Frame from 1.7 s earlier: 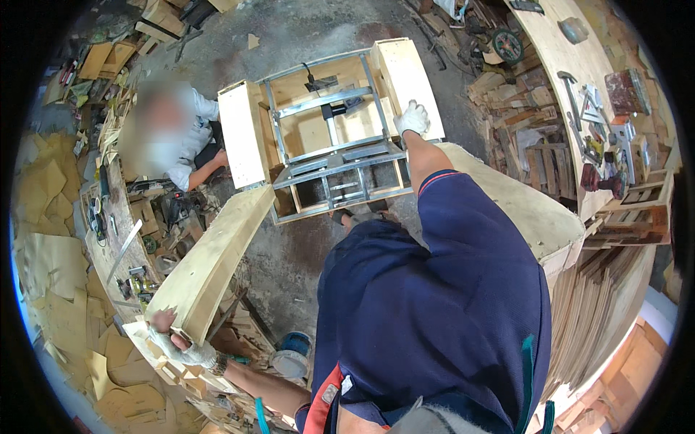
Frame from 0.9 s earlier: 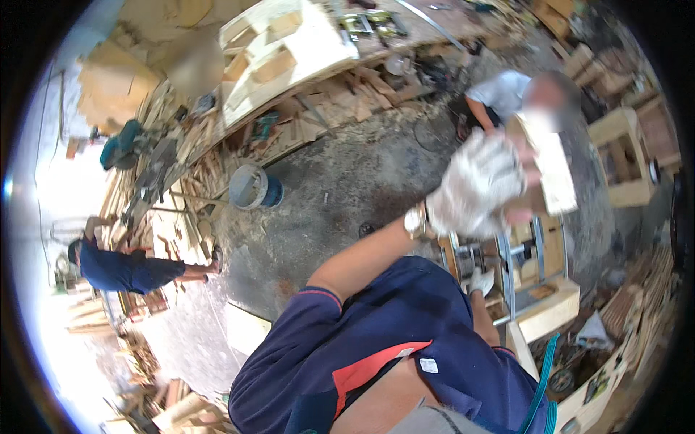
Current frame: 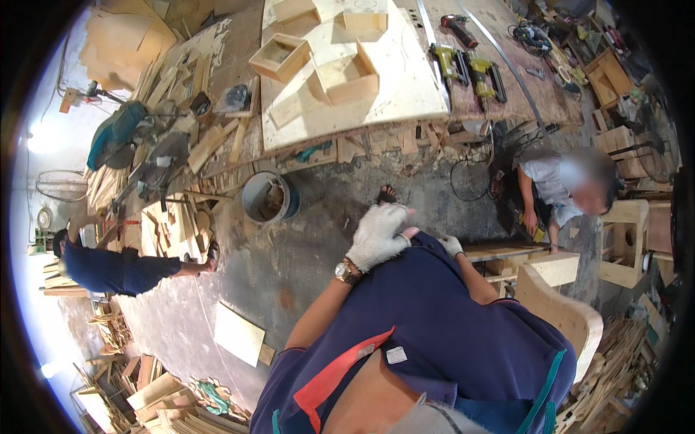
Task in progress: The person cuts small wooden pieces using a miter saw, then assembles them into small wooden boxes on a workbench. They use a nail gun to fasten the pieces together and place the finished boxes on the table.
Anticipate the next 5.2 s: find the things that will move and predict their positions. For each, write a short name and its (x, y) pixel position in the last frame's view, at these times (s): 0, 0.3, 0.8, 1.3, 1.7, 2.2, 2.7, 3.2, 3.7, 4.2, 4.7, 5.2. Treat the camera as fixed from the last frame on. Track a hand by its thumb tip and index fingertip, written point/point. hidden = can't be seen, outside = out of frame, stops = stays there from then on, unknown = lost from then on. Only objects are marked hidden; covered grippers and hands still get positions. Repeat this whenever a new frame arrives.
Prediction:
left hand: (413, 231)/(412, 212) (379, 123)/(367, 109) (385, 95)/(378, 90) (384, 96)/(379, 94) (371, 100)/(368, 92) (371, 104)/(369, 97) (370, 107)/(367, 99) (371, 102)/(369, 96) (363, 99)/(361, 97) stops
right hand: (434, 240)/(436, 239) (445, 237)/(447, 242) (457, 297)/(458, 304) (404, 109)/(408, 104) (382, 108)/(380, 104) (380, 110)/(379, 106) (377, 107)/(376, 108) (377, 104)/(379, 110) (362, 81)/(369, 80) (363, 83)/(370, 84) stops

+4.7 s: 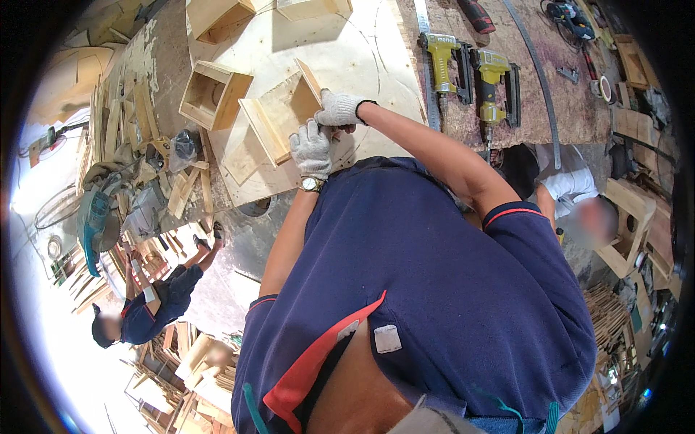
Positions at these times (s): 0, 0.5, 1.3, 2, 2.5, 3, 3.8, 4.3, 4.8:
yellow nail gun with black grip: (493, 86) (493, 86) (493, 86) (493, 86) (493, 86) (494, 83) (395, 125) stops
left hand: (326, 127)/(319, 124) (324, 127)/(318, 126) (330, 139)/(323, 125) (331, 137)/(323, 130) (313, 142)/(306, 134) stops
right hand: (317, 120)/(330, 106) (318, 120)/(330, 107) (354, 128)/(344, 118) (345, 133)/(341, 130) (341, 135)/(340, 131) (474, 87)/(504, 68) (389, 122)/(385, 115) (386, 129)/(376, 121) (385, 128)/(376, 121)

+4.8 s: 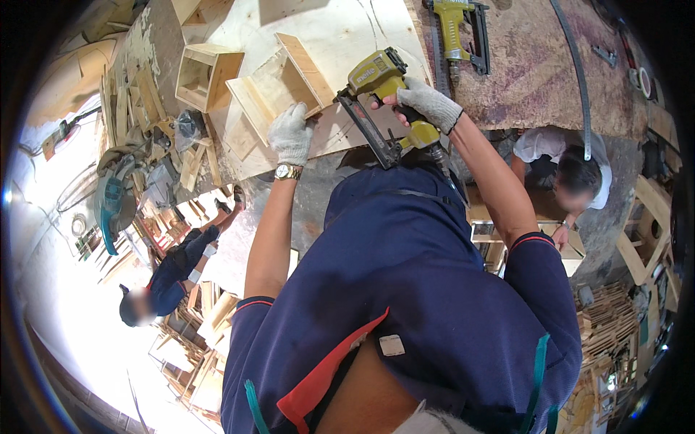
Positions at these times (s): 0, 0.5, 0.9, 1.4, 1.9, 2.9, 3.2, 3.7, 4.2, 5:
open three-sided plywood box: (279, 89) (279, 89) (279, 88) (282, 88) (295, 82) (311, 19) (314, 15) (320, 15) (309, 12) (311, 19)
yellow nail gun with black grip: (389, 102) (387, 101) (386, 102) (430, 89) (540, 71) stops
left hand: (314, 118)/(304, 111) (314, 117)/(305, 111) (312, 119)/(304, 108) (317, 119)/(306, 108) (310, 127)/(322, 129) (358, 58)/(266, 67) (365, 54)/(288, 52) (352, 47)/(300, 46) (313, 67)/(307, 36) (356, 63)/(286, 49)
right hand: (384, 100)/(377, 91) (386, 102)/(376, 94) (385, 103)/(375, 93) (431, 92)/(425, 85) (549, 65)/(551, 62) (339, 25)/(345, 31) (318, 37)/(330, 45) (329, 42)/(336, 31) (319, 53)/(331, 22) (325, 28)/(327, 28)

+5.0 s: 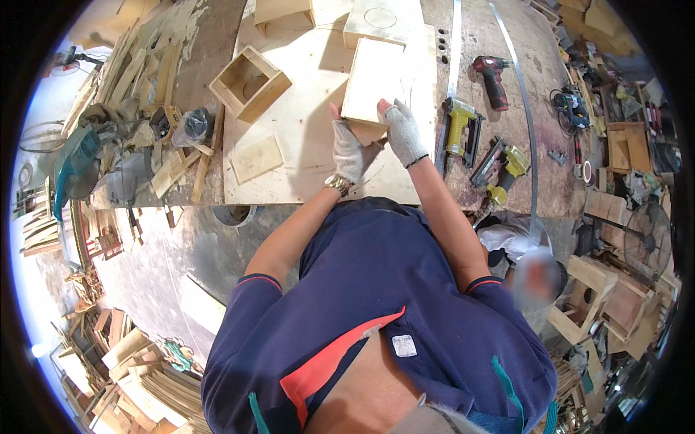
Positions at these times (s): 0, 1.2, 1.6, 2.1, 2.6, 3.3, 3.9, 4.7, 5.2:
yellow nail gun with black grip: (505, 170) (505, 170) (505, 170) (503, 165) (508, 168) (435, 157) (423, 158) (408, 159) (444, 144)
left hand: (388, 135)/(343, 99) (389, 131)/(347, 107) (385, 130)/(345, 106) (383, 132)/(334, 104) (390, 130)/(345, 107) (405, 138)/(364, 109) (408, 133)/(365, 109) (384, 127)/(367, 113) (399, 143)/(359, 104)
right hand: (383, 98)/(376, 98) (377, 107)/(376, 113) (374, 105)/(373, 113) (490, 148)/(496, 154) (503, 167)/(508, 168) (413, 149)/(425, 134) (402, 151)/(414, 135) (383, 154)/(397, 138) (438, 143)/(440, 130)

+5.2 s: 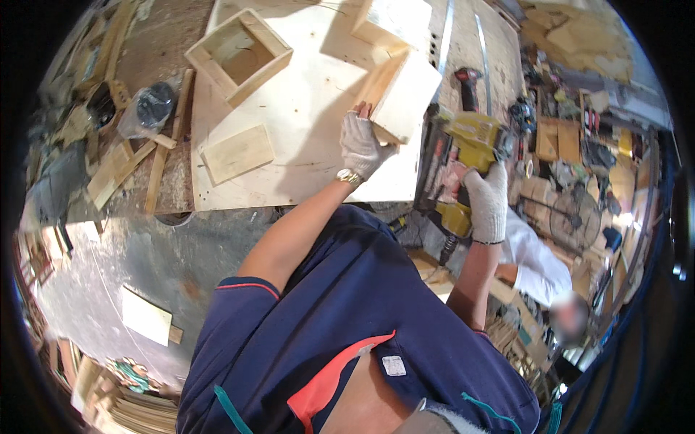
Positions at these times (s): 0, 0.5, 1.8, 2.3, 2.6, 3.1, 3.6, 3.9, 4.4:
open three-sided plywood box: (397, 97) (331, 140) (350, 143) (363, 146) (365, 154) (363, 152) (357, 128) stops
yellow nail gun with black grip: (464, 165) (478, 152) (461, 166) stops
short wooden strip: (156, 137) (156, 137) (141, 150) (130, 155) (209, 139) (275, 117) (315, 96) (385, 143) (373, 150)
short wooden strip: (137, 158) (137, 158) (137, 158) (126, 152) (199, 133) (257, 112) (279, 95) (273, 108) (273, 108)
left hand: (395, 145)/(367, 103) (306, 162)/(293, 158) (146, 161)/(140, 167) (137, 169)/(123, 170) (214, 147)/(194, 150) (274, 130)/(252, 132) (296, 112)/(284, 109) (360, 150)/(354, 143) (346, 130)/(344, 139)
right hand: (467, 168)/(465, 154) (472, 155)/(482, 146) (387, 149)/(404, 131) (397, 141)/(408, 128) (394, 152)/(405, 139) (383, 145)/(389, 136) (404, 109)/(395, 100) (394, 137)/(382, 124) (397, 136)/(388, 140)

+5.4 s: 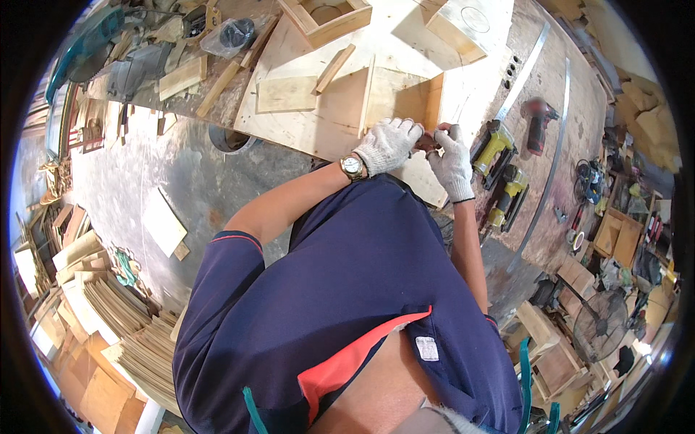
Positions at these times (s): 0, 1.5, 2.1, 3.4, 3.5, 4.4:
open three-sided plywood box: (401, 104) (394, 106) (388, 102) (383, 88) (382, 88) (400, 106)
short wooden strip: (404, 133) (405, 86) (402, 86) (399, 76) (400, 75) (408, 129)
left hand: (412, 150)/(416, 131) (353, 144)/(356, 133) (352, 141)/(356, 128) (345, 115)/(347, 107) (342, 119)/(343, 110) (410, 151)/(424, 125)
right hand: (431, 150)/(430, 135) (422, 111)/(431, 104) (416, 109)/(426, 103) (402, 91)/(422, 84) (401, 92)/(421, 83) (432, 145)/(433, 130)

